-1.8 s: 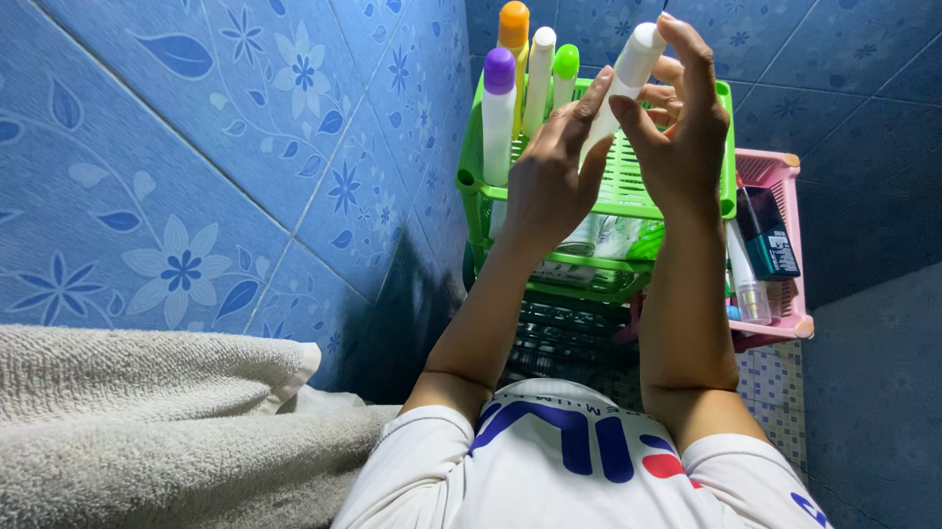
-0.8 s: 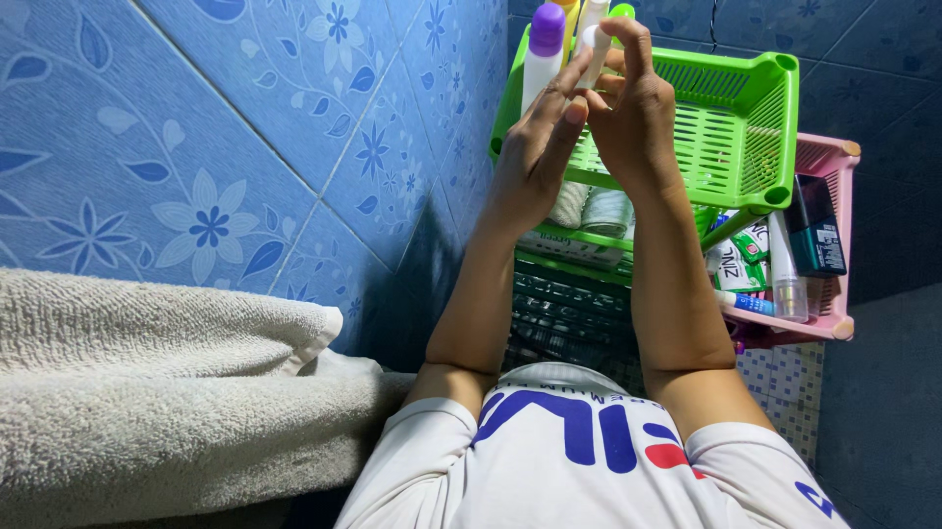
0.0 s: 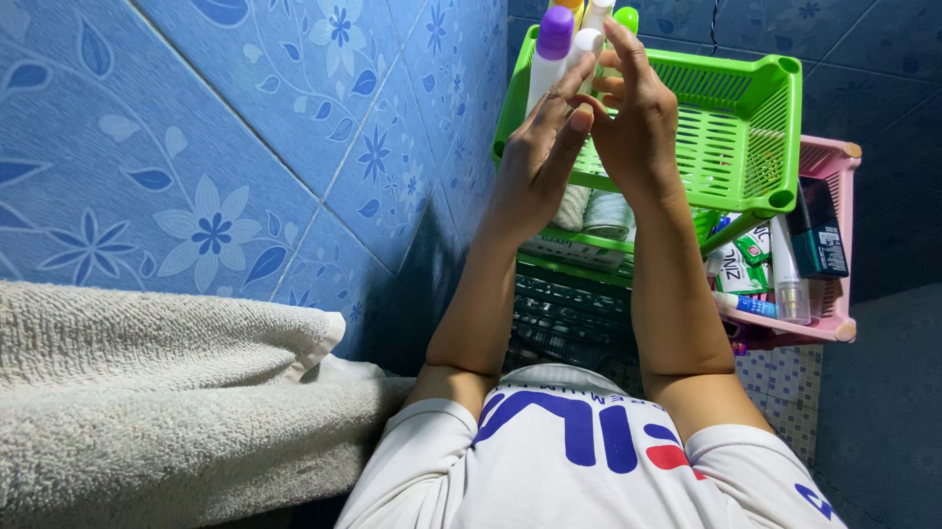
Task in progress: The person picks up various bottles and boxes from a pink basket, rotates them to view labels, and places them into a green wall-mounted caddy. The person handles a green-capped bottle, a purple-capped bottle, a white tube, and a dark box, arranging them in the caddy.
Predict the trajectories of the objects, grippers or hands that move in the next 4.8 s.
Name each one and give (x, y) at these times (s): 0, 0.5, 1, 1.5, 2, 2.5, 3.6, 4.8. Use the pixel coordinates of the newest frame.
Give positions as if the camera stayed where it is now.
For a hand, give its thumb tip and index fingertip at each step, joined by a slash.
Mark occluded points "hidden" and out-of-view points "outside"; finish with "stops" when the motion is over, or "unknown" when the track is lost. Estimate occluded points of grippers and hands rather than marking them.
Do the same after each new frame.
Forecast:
white bottle with white cap: (581, 62) (579, 87) stops
dark teal rectangular cologne bottle: (818, 228) (818, 228) (818, 228) (818, 228) (818, 228) (818, 228) (814, 233) (916, 187)
left hand: (577, 121)/(585, 59) (608, 122)/(614, 83) (696, 149)/(710, 113) (812, 204)/(831, 161) (895, 278)/(918, 231) (854, 290)/(864, 255) (819, 286)/(808, 254) (903, 303)/(915, 242)
right hand: (580, 95)/(609, 23) (628, 109)/(646, 61) (708, 134)/(727, 97) (839, 178)/(846, 150) (921, 245)/(930, 218) (864, 268)/(875, 247) (806, 276)/(827, 256) (893, 247)/(924, 233)

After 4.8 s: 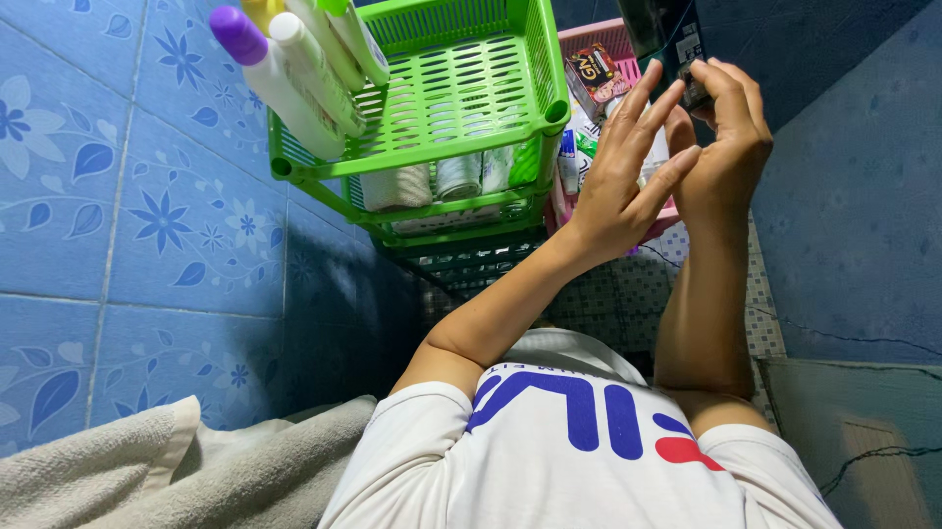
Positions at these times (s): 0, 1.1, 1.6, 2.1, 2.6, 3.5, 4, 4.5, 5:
dark teal rectangular cologne bottle: (667, 32) (450, 41) (388, 46) (395, 35) (402, 23) (397, 33) (376, 33) (427, 66) (414, 75)
left hand: (689, 158)/(673, 94) (457, 146)/(406, 75) (402, 106)/(354, 46) (393, 107)/(348, 46) (394, 113)/(345, 38) (348, 99)/(340, 16) (392, 99)/(331, 26) (414, 121)/(369, 36) (382, 83)/(376, 26)
right hand: (674, 101)/(694, 75) (490, 113)/(486, 67) (401, 123)/(396, 64) (367, 38)/outside outside (362, 113)/(420, 12) (398, 86)/(382, 56) (413, 39)/outside (376, 37)/outside

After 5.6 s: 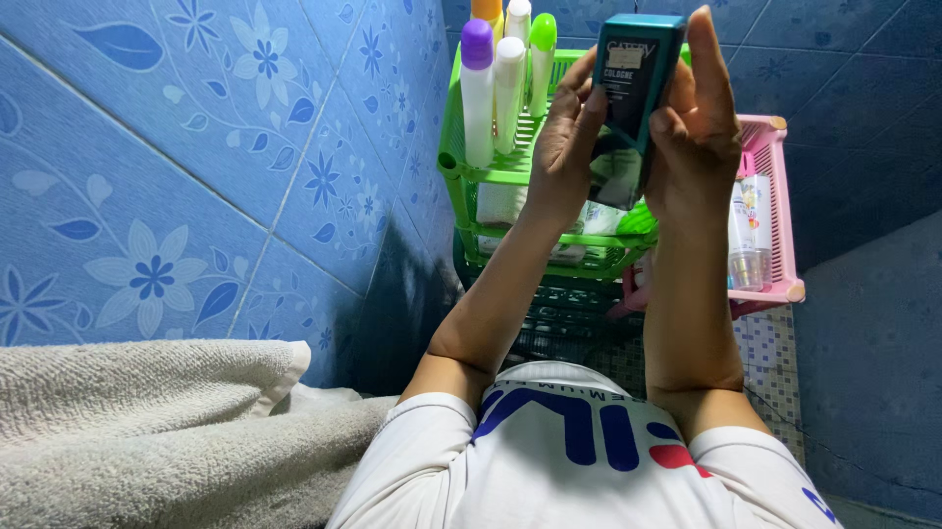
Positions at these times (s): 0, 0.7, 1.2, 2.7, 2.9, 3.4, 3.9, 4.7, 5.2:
dark teal rectangular cologne bottle: (627, 112) (647, 123) (639, 100) (629, 79) (623, 78) (621, 74) (651, 71) (629, 55) (628, 52)
left hand: (597, 106)/(603, 56) (658, 148)/(636, 65) (650, 142)/(623, 58) (633, 121)/(607, 42) (618, 116)/(598, 42) (595, 100)/(603, 45) (645, 134)/(626, 60) (612, 100)/(585, 43) (636, 103)/(594, 35)
right hand: (652, 123)/(698, 33) (676, 100)/(694, 59) (630, 113)/(668, 70) (651, 93)/(645, 22) (622, 96)/(649, 24) (605, 101)/(649, 24) (682, 59)/(699, 14) (616, 112)/(671, 17) (658, 91)/(681, 32)

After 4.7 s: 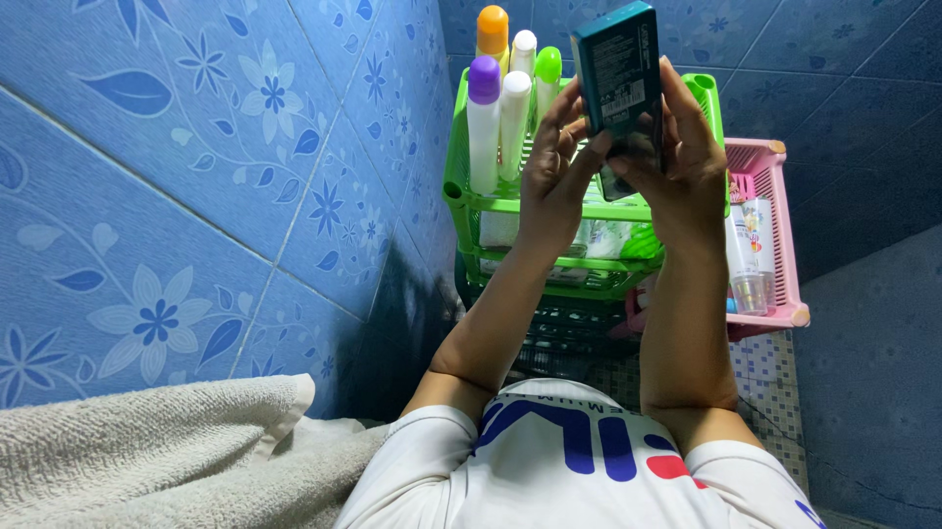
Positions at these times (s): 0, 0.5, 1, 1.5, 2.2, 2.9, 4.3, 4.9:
dark teal rectangular cologne bottle: (623, 103) (621, 100) (621, 104) (624, 120) (651, 131) (624, 121) (638, 155) (628, 145)
left hand: (606, 146)/(579, 89) (630, 148)/(587, 82) (616, 147)/(590, 86) (594, 138)/(600, 93) (615, 161)/(618, 110) (587, 137)/(596, 90) (615, 160)/(628, 124) (585, 146)/(623, 116)
right hand: (611, 158)/(664, 69) (652, 139)/(674, 85) (649, 137)/(658, 92) (609, 154)/(668, 74) (674, 105)/(680, 81) (608, 168)/(657, 74) (646, 161)/(686, 69) (617, 169)/(678, 64)

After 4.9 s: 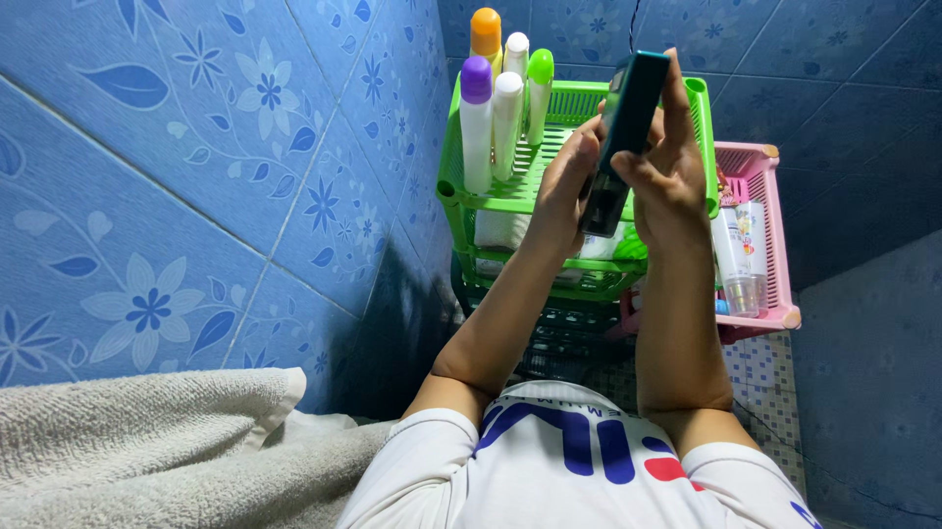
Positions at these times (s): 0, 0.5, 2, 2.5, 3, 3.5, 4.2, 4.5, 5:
dark teal rectangular cologne bottle: (623, 143) (601, 125) (626, 145) (612, 150) (611, 156) (608, 154) (622, 144) (634, 138) (632, 118)
left hand: (580, 144)/(618, 115) (569, 121)/(592, 104) (618, 181)/(611, 128) (618, 189)/(613, 137) (609, 193)/(616, 142) (611, 188)/(608, 137) (610, 182)/(596, 133) (616, 174)/(604, 129) (605, 152)/(592, 96)
right hand: (611, 165)/(672, 64) (587, 227)/(646, 81) (622, 176)/(638, 117) (597, 190)/(627, 131) (611, 176)/(628, 139) (624, 178)/(623, 128) (624, 182)/(639, 113) (668, 153)/(666, 93) (626, 147)/(662, 90)

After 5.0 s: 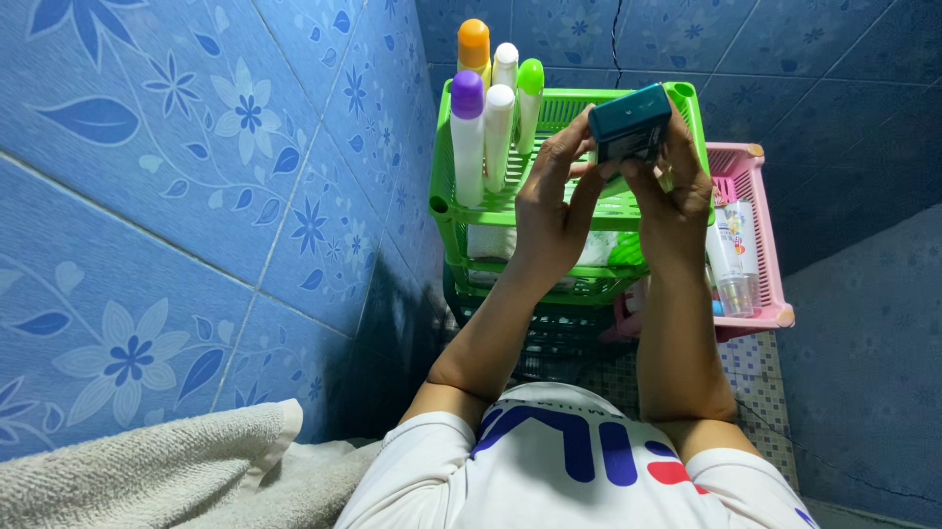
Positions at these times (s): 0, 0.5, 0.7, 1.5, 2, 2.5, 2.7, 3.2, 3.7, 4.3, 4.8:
dark teal rectangular cologne bottle: (630, 132) (629, 133) (629, 143) (611, 163) (617, 170) (609, 167) (606, 166) (586, 157) (611, 145) (570, 133) (524, 147)
left hand: (603, 167)/(589, 112) (609, 175)/(583, 110) (614, 190)/(583, 118) (596, 186)/(584, 131) (610, 198)/(592, 133) (568, 176)/(597, 140) (559, 173)/(590, 144) (541, 161)/(577, 132) (592, 173)/(591, 117) (518, 172)/(526, 118) (478, 188)/(500, 119)
right hand: (623, 160)/(658, 102) (632, 160)/(647, 109) (649, 155)/(648, 111) (613, 195)/(652, 122) (637, 161)/(649, 118) (605, 187)/(667, 93) (581, 202)/(664, 94) (569, 237)/(613, 129) (599, 161)/(650, 99) (559, 149)/(616, 66) (521, 160)/(537, 78)

